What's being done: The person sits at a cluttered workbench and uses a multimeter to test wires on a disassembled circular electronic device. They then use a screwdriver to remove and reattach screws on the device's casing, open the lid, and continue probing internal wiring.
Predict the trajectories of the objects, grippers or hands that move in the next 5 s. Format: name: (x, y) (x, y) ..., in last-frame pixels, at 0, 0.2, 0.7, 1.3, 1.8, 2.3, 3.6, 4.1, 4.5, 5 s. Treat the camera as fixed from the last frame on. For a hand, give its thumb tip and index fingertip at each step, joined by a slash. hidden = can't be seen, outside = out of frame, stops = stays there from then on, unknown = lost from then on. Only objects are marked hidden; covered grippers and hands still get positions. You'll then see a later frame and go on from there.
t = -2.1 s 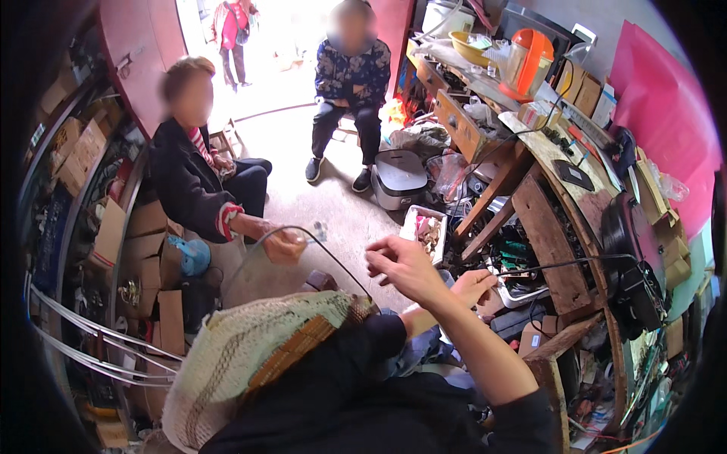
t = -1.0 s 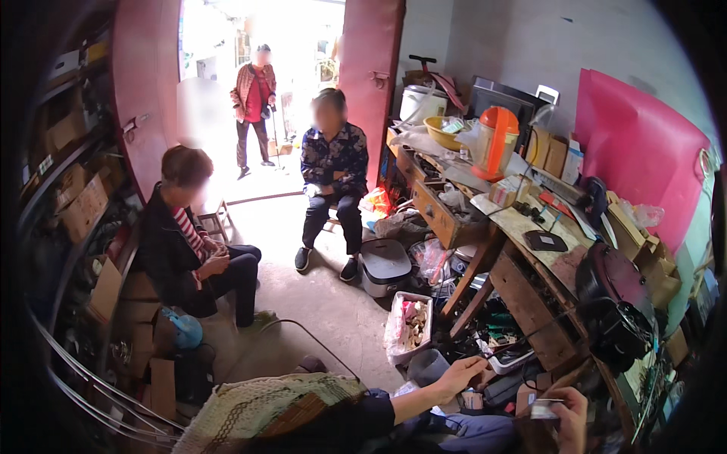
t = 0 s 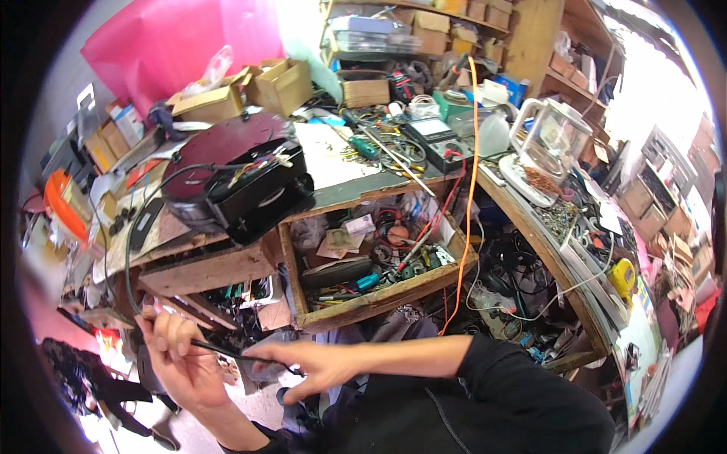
black power plug with cord: (293, 370) (295, 374) (301, 339) (344, 273) (353, 278) (340, 280) (326, 263) (373, 230) (351, 208) (323, 234)
red-tipped multimeter probe: (416, 247) (416, 247) (416, 247) (416, 247) (416, 247) (383, 233) (408, 219) (397, 208) (406, 229) (359, 253)
black-lead multimeter probe: hidden hidden hidden hidden hidden (395, 224) hidden hidden (405, 226) (358, 240)
left hand: (138, 320)/(145, 310) (107, 318)/(111, 309) (197, 328)/(156, 303) (330, 292)/(328, 283) (334, 294)/(333, 286) (332, 292)/(330, 283) (321, 281)/(324, 279) (365, 247)/(360, 239) (348, 227)/(343, 217) (317, 262)/(315, 238)
right hand: (288, 399)/(247, 354) (296, 388)/(297, 381) (310, 353)/(312, 339) (381, 238)/(381, 232) (424, 245)/(415, 235) (407, 230)/(402, 220) (404, 231)/(402, 225) (426, 217)/(422, 214) (400, 236)/(409, 229) (360, 264)/(359, 247)

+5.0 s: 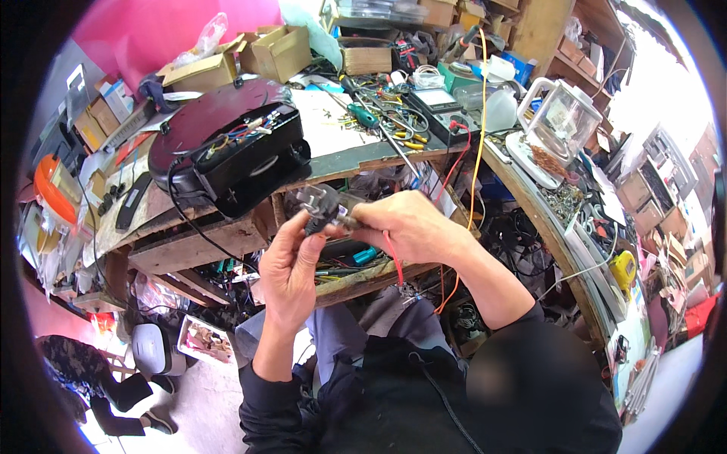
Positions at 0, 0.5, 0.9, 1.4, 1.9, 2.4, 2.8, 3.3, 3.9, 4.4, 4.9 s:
black power plug with cord: (321, 205) (293, 230) (317, 238) (329, 244) (327, 247) (331, 247) (336, 248) (332, 251) (335, 248) (336, 248) (327, 252)
red-tipped multimeter probe: (361, 227) (380, 229) (378, 235) (376, 232) (395, 178) (355, 108) (314, 114) (287, 151) (272, 99) (315, 63) (308, 96)
black-lead multimeter probe: (358, 212) (386, 207) (379, 217) (375, 218) (372, 226) (374, 229) (378, 229) (366, 237) (377, 230) (378, 230) (370, 236)
left hand: (314, 236)/(312, 209) (300, 243)/(288, 215) (319, 247)/(313, 223) (330, 255)/(323, 230) (327, 257)/(318, 236) (330, 258)/(322, 236) (337, 260)/(327, 236) (336, 261)/(328, 237) (335, 260)/(326, 235) (335, 259)/(326, 237) (327, 263)/(320, 240)
right hand: (360, 238)/(359, 220) (376, 219)/(368, 196) (368, 224)/(361, 220) (362, 231)/(356, 223) (395, 201)/(393, 187) (351, 122)/(347, 103) (312, 130)/(304, 110) (289, 167)/(277, 145) (271, 111)/(263, 95) (308, 66)/(306, 70) (293, 104)/(300, 106)

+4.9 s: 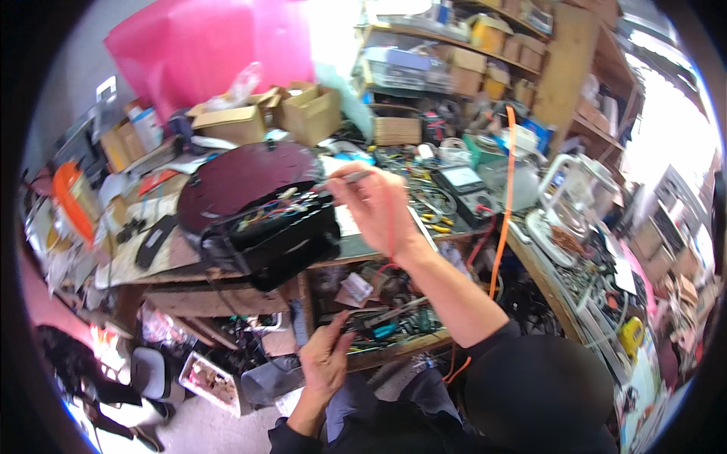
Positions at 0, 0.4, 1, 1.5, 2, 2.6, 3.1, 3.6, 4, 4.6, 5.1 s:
black power plug with cord: (350, 326) (346, 325) (350, 322) (351, 320) (361, 325) (364, 333) (366, 324) (361, 324) (364, 325) (362, 326) (361, 330)
red-tipped multimeter probe: (346, 179) (346, 183) (376, 263) (388, 289) (379, 287) (383, 273) (351, 187) (343, 187) (346, 188) (348, 200) (281, 236)
black-lead multimeter probe: (393, 313) (390, 313) (388, 310) (373, 304) (372, 306) (377, 309) (389, 291) (385, 293) (387, 291) (379, 299) hidden
left hand: (350, 335)/(345, 314) (346, 334)/(341, 315) (349, 330)/(341, 309) (352, 329)/(342, 307) (359, 337)/(350, 315) (365, 339)/(359, 324) (364, 336)/(357, 323) (361, 338)/(355, 324) (362, 337)/(355, 324) stops
right hand: (330, 186)/(337, 187) (331, 193)/(339, 190) (370, 284)/(355, 280) (391, 307)/(382, 298) (393, 300)/(379, 298) (377, 293)/(367, 276) (339, 184)/(337, 186) (330, 189)/(334, 192) (335, 188)/(334, 189) (334, 210)/(337, 189) (285, 287)/(275, 272)

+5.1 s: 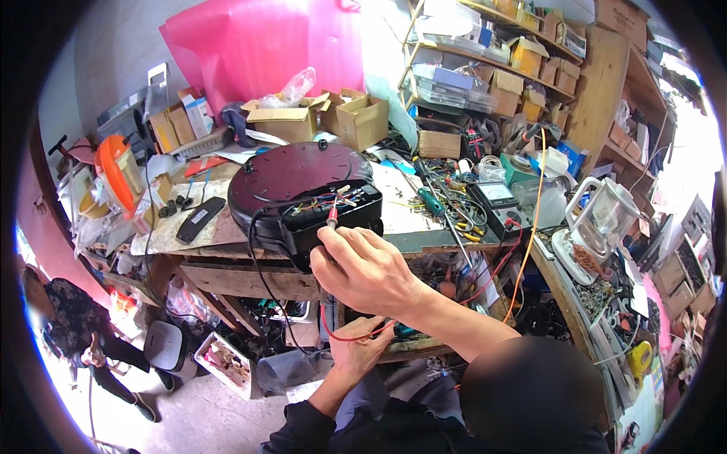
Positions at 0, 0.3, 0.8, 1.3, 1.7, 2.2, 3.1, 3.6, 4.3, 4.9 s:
black power plug with cord: (386, 323) (384, 324) (378, 328) (371, 332) (389, 318) (389, 321) (391, 321) (382, 315) (390, 321) (390, 328)
red-tipped multimeter probe: (331, 222) (333, 215) (334, 221) (319, 216) (305, 163) (307, 166) (352, 136) (418, 303) (418, 304) (412, 175)
black-lead multimeter probe: hidden hidden hidden hidden (402, 298) (402, 298) (405, 298) (392, 291) (421, 283) (416, 152)
right hand: (327, 268)/(322, 252) (325, 258)/(323, 241) (316, 245)/(319, 236) (301, 229)/(306, 224) (310, 186)/(328, 180) (315, 193)/(330, 181) (332, 150)/(330, 146) (406, 302)/(419, 313) (421, 278)/(415, 284) (406, 155)/(403, 163)

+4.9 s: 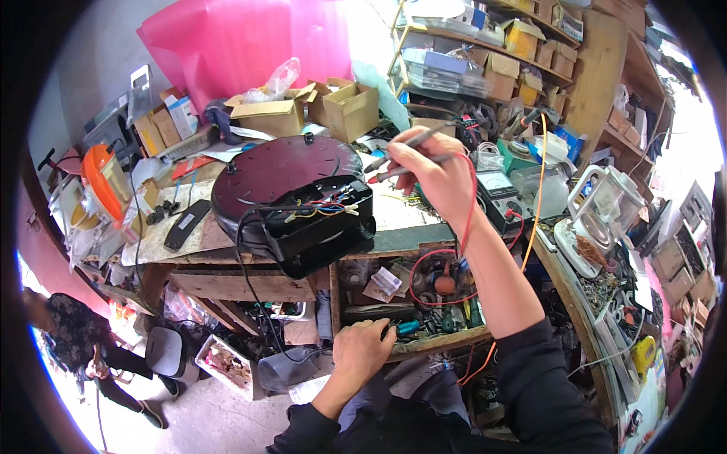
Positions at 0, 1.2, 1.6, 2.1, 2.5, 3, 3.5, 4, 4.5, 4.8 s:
red-tipped multimeter probe: (404, 169) (389, 146) (391, 180) (382, 181) (372, 158) (373, 161) (367, 159) (359, 162) (394, 119) (382, 181)
black-lead multimeter probe: (409, 144) (387, 123) (395, 175) (390, 177) (388, 134) (380, 140) (375, 134) (358, 140) (395, 110) (384, 169)
right hand: (398, 148)/(395, 156) (372, 127)/(371, 132) (370, 182)/(372, 180) (370, 189)/(366, 176) (369, 135)/(363, 136) (360, 149)/(368, 150) (350, 151)/(362, 154) (344, 158)/(356, 161) (375, 124)/(381, 128) (372, 171)/(372, 185)

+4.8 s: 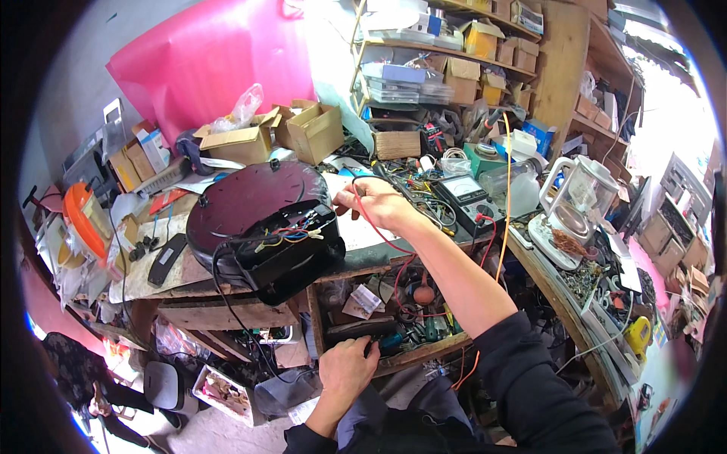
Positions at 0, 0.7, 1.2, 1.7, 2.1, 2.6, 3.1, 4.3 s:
red-tipped multimeter probe: (346, 201) (348, 190) (375, 221) (327, 175) (346, 165) (330, 179) (329, 183) (343, 200)
black-lead multimeter probe: (348, 188) (348, 177) (372, 195) (342, 159) (327, 155) (324, 164) (325, 167) (348, 194)
right hand: (335, 193)/(338, 206) (334, 178)/(338, 191) (354, 206)/(368, 216) (330, 164)/(324, 161) (333, 147)/(330, 154) (314, 165)/(325, 174) (314, 169)/(328, 178) (330, 204)/(331, 197)

